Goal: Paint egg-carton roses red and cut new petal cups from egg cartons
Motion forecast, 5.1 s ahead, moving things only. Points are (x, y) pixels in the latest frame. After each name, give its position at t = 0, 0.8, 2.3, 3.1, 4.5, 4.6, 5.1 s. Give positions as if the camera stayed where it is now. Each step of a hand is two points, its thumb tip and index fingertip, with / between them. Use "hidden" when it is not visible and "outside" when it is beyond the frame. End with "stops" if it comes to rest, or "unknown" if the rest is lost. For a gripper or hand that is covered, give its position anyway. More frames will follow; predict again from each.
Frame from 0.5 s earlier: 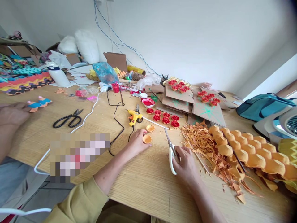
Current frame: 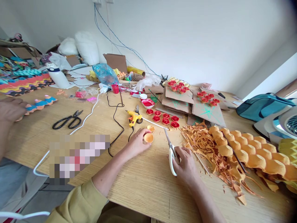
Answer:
orange egg-carton cup: (148, 138) (156, 136) (155, 141) (157, 140) (156, 139) (156, 139) (158, 135)
white-handled scissors: (171, 147) (169, 150) (164, 155) (166, 154) (166, 153) (167, 154) (178, 146)
left hand: (149, 143)/(151, 133) (156, 140)/(159, 132) (162, 150)/(155, 138) (159, 146)/(158, 136) (159, 145)/(157, 135) (159, 144)/(157, 134) (158, 139)/(158, 130)
right hand: (169, 154)/(173, 159) (167, 156)/(173, 162) (162, 162)/(169, 167) (165, 160)/(169, 165) (164, 159)/(170, 165) (164, 160)/(171, 166) (173, 150)/(174, 156)

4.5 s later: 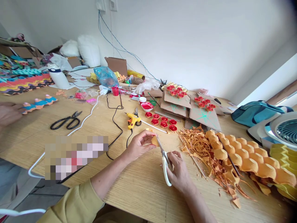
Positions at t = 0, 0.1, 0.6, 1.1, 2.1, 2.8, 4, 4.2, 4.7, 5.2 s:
orange egg-carton cup: (155, 141) (155, 141) (156, 138) (157, 144) (160, 135) (147, 134) (144, 131) (141, 129) stops
white-handled scissors: (164, 155) (165, 156) (175, 148) (176, 148) (203, 185) (243, 208) (266, 210) stops
light wooden stick: (198, 165) (198, 165) (198, 165) (198, 165) (198, 165) (198, 165) (212, 187) (215, 191) (169, 165) (172, 154)
left hand: (157, 147)/(155, 137) (157, 147)/(155, 137) (156, 141)/(157, 133) (159, 150)/(157, 139) (160, 138)/(164, 129) (149, 138)/(150, 130) (146, 135)/(145, 126) (143, 132)/(142, 124) stops
right hand: (162, 162)/(168, 168) (162, 162)/(168, 169) (171, 153)/(172, 159) (173, 156)/(176, 158) (200, 189)/(203, 194) (243, 216)/(247, 222) unknown

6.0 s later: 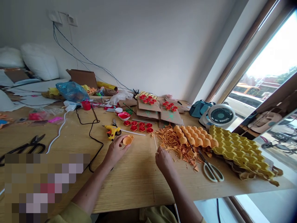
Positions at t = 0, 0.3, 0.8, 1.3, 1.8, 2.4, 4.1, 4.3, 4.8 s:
light wooden stick: (155, 143) (158, 145) (155, 140) (159, 141) (158, 147) (160, 138) (171, 149) stops
thin dark paintbrush: (187, 138) (187, 138) (187, 138) (187, 138) (187, 138) (187, 138) (188, 132) (197, 130) (216, 135)
left hand: (129, 143)/(128, 136) (129, 143)/(129, 136) (129, 144)/(129, 137) (129, 144)/(129, 137) (129, 144)/(130, 138) (125, 145)/(127, 139) (131, 147)/(133, 144) stops
right hand: (159, 154)/(158, 154) (161, 154)/(160, 154) (159, 149)/(159, 149) (160, 150)/(160, 150) (163, 155)/(161, 156) (163, 148)/(162, 148) (193, 144)/(192, 143) (202, 143)/(203, 142) (224, 144)/(224, 144)

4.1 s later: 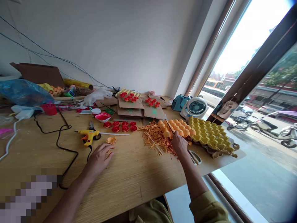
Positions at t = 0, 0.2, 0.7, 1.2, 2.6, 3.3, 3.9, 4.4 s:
thin dark paintbrush: (170, 126) (177, 123) (193, 126) (188, 123) (201, 129) (201, 135) stops
orange egg tray: (176, 128) (176, 128) (176, 128) (176, 128) (176, 128) (175, 128) (181, 120) (151, 143)
left hand: (113, 151)/(115, 148) (113, 151)/(115, 148) (113, 152)/(114, 149) (113, 151)/(115, 149) (113, 152)/(115, 149) (114, 152)/(116, 150) (116, 152)/(118, 151) (132, 133)/(129, 132)
right hand: (175, 137)/(174, 136) (183, 134)/(183, 133) (200, 132)/(200, 133) (195, 130)/(195, 130) (203, 134)/(204, 133) (182, 136)/(177, 131) (186, 125)/(184, 124) (157, 151)/(151, 149)

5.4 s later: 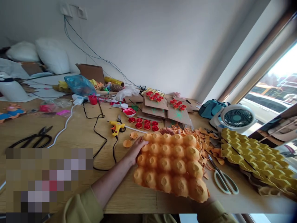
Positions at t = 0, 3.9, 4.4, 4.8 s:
orange egg tray: (170, 164) (183, 175) (163, 146) (161, 145)
left hand: (149, 143)/(149, 139) (160, 153)/(160, 143) (145, 136)/(141, 131) (144, 134)/(140, 129)

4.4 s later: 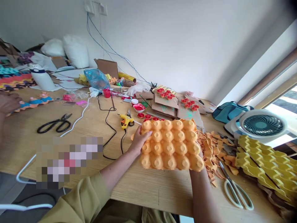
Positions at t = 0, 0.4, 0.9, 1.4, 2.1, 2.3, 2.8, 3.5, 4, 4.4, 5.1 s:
orange egg tray: (170, 145) (168, 143) (173, 139) (172, 139) (170, 135) (164, 127) (165, 128) (170, 128) (170, 128) (171, 129) (174, 128)
left hand: (153, 132)/(149, 127) (152, 130)/(148, 125) (158, 136)/(154, 131) (157, 137)/(154, 132) (156, 135)/(151, 129) (151, 130)/(147, 126) (153, 131)/(148, 127) (153, 130)/(151, 130) (151, 129)/(150, 129) (150, 128)/(149, 130) (154, 126)/(153, 128)
right hand: (192, 132)/(181, 131) (190, 139)/(182, 136) (194, 136)/(187, 132) (194, 134)/(185, 130) (203, 135)/(188, 132) (201, 138)/(186, 132) (174, 137)/(169, 130) (172, 139)/(171, 130) (170, 141)/(174, 129) (169, 142)/(176, 130) (171, 141)/(177, 130)

